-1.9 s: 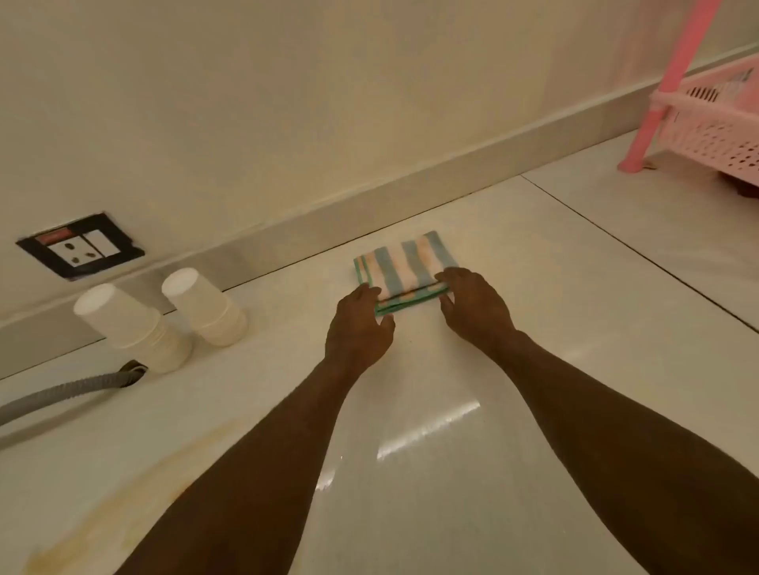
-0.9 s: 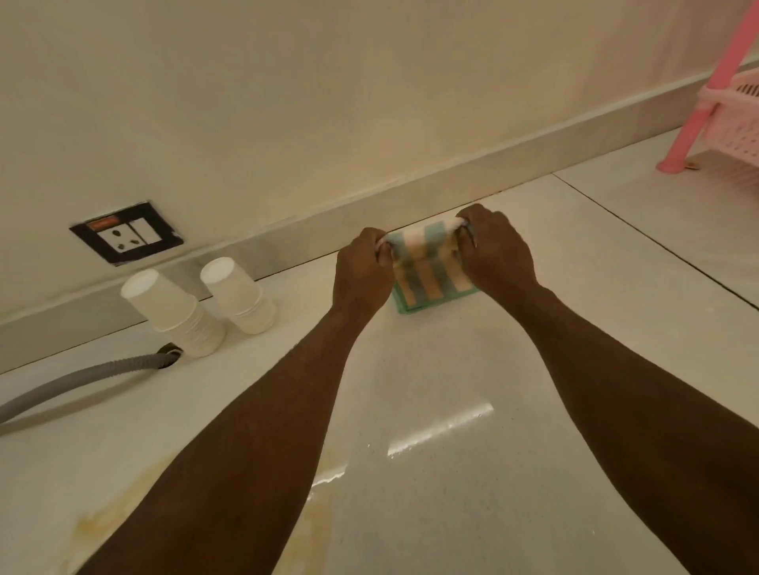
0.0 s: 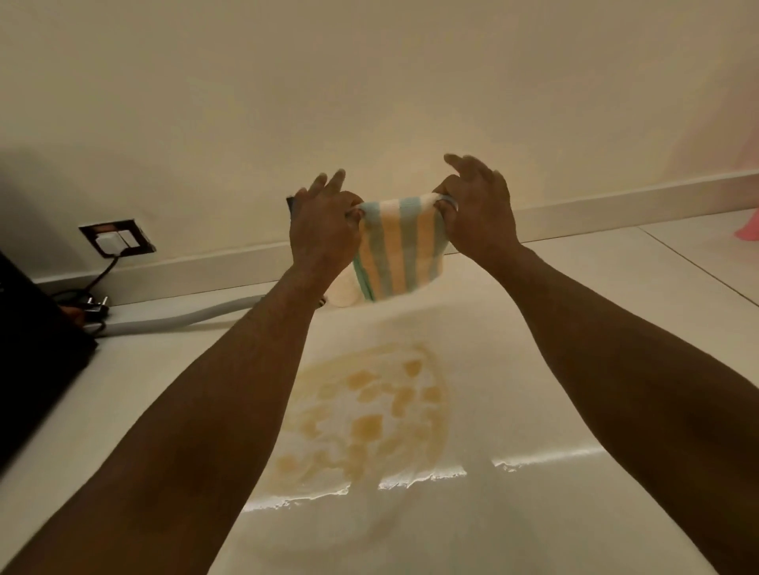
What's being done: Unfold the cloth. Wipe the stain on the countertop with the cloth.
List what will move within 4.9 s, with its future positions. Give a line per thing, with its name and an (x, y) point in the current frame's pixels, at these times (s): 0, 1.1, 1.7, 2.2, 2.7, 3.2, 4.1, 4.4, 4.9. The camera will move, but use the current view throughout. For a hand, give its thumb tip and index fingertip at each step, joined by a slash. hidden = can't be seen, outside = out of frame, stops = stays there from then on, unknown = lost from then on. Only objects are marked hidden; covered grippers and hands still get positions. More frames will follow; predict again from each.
striped cleaning cloth: (400, 247) (413, 372) (436, 356) (388, 355) (456, 349) (332, 382) (321, 397) (350, 361) (309, 392)
left hand: (352, 214)/(354, 207) (237, 387)/(219, 366) (193, 400)/(178, 384) (195, 400)/(178, 384) (195, 400)/(178, 385) (198, 400)/(185, 381) (191, 402)/(177, 382) stops
right hand: (444, 207)/(441, 203) (395, 366)/(414, 336) (400, 348)/(418, 323) (359, 347)/(366, 327) (437, 338)/(444, 320) (313, 372)/(315, 351) (298, 390)/(291, 369) (319, 350)/(329, 331) (287, 387)/(282, 365)

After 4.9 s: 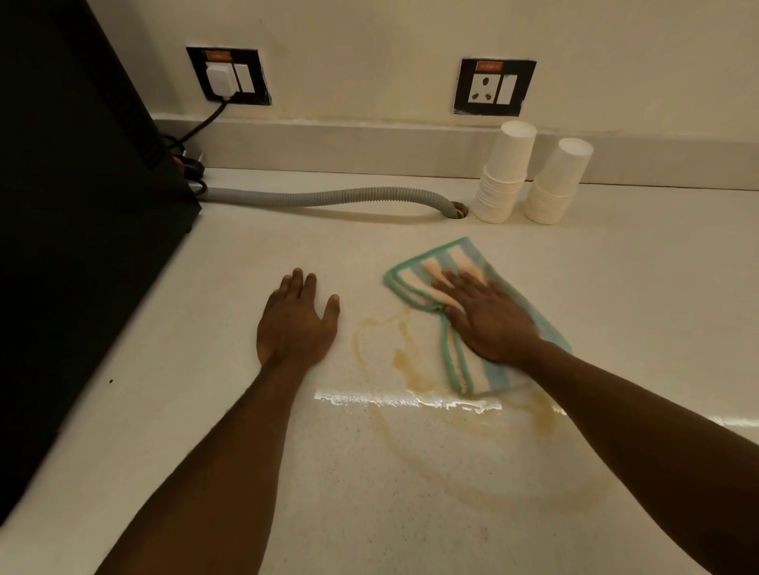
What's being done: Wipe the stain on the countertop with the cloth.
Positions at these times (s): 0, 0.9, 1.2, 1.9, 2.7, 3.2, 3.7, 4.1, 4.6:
striped cleaning cloth: (477, 317) (446, 286) (381, 287) (367, 310) (573, 325) outside outside (683, 420) (675, 404)
left hand: (332, 298)/(307, 272) (240, 316)/(229, 292) (243, 311)/(232, 294) (246, 313)/(233, 293) (444, 295)/(423, 264) (534, 292)/(516, 257) stops
right hand: (447, 305)/(435, 278) (414, 273)/(408, 249) (351, 276)/(346, 251) (345, 309)/(332, 285) (553, 313)/(540, 285) (736, 332)/(742, 308) outside (662, 402)/(649, 361) (648, 378)/(646, 341)

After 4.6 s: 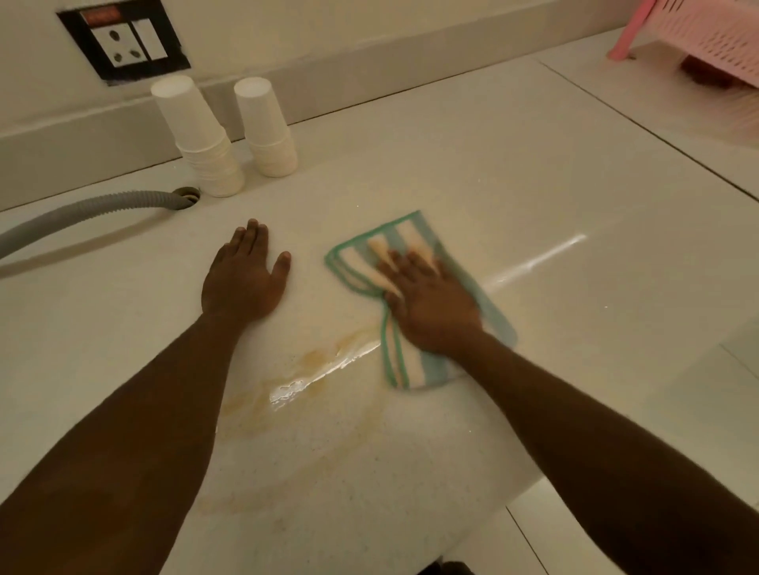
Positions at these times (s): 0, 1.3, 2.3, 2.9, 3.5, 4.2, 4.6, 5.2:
striped cleaning cloth: (421, 301) (361, 345) (364, 372) (300, 450) (164, 480) (142, 425) (258, 391) outside
left hand: (284, 256)/(259, 227) (152, 323)/(127, 293) (13, 422)/outside outside outside outside outside outside
right hand: (393, 291)/(386, 257) (329, 349)/(320, 313) (317, 363)/(309, 324) (254, 442)/(238, 397) (118, 502)/(107, 454) (83, 444)/(73, 401) (218, 400)/(205, 362) outside

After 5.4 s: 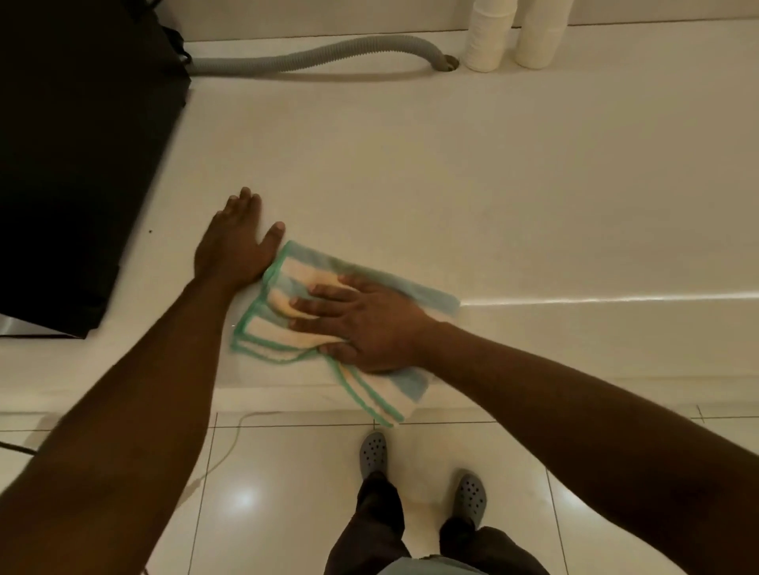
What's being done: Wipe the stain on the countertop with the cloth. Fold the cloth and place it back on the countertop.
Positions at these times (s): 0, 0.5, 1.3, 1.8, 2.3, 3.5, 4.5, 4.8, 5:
striped cleaning cloth: (346, 330) (480, 339) (718, 307) outside outside (756, 200) (757, 194) outside outside
left hand: (274, 224)/(250, 196) (357, 257)/(327, 227) (559, 250)/(521, 210) (603, 226)/(571, 186) (634, 207)/(596, 169) (750, 173)/(732, 171) (744, 171)/(720, 159) (740, 126)/(732, 99) outside
right hand: (323, 344)/(293, 318) (458, 339)/(435, 304) (693, 288)/(686, 252) (744, 259)/(749, 230) (742, 223)/(747, 197) outside outside outside outside

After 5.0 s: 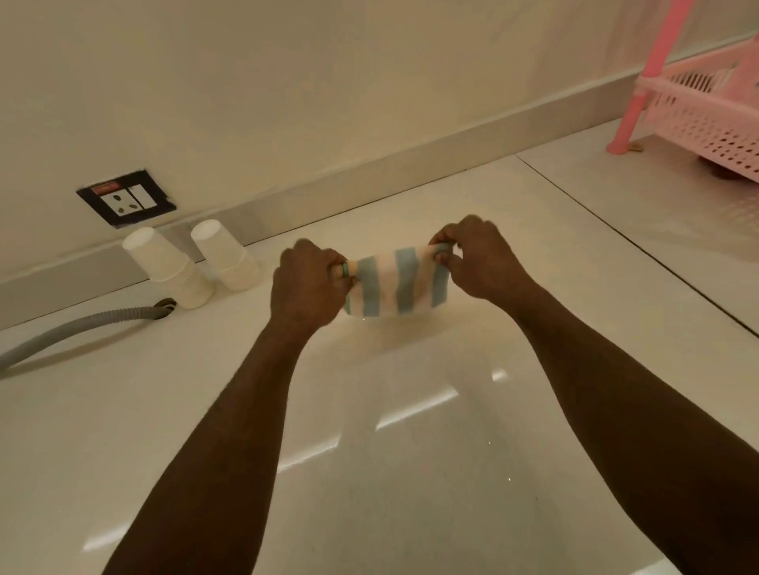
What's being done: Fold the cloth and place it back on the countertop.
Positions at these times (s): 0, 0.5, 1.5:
striped cleaning cloth: (397, 282) (385, 264) (372, 241)
left hand: (352, 273)/(341, 262) (350, 245)/(347, 247) (376, 250)/(360, 232)
right hand: (438, 253)/(435, 243) (411, 216)/(411, 212) (381, 242)/(380, 222)

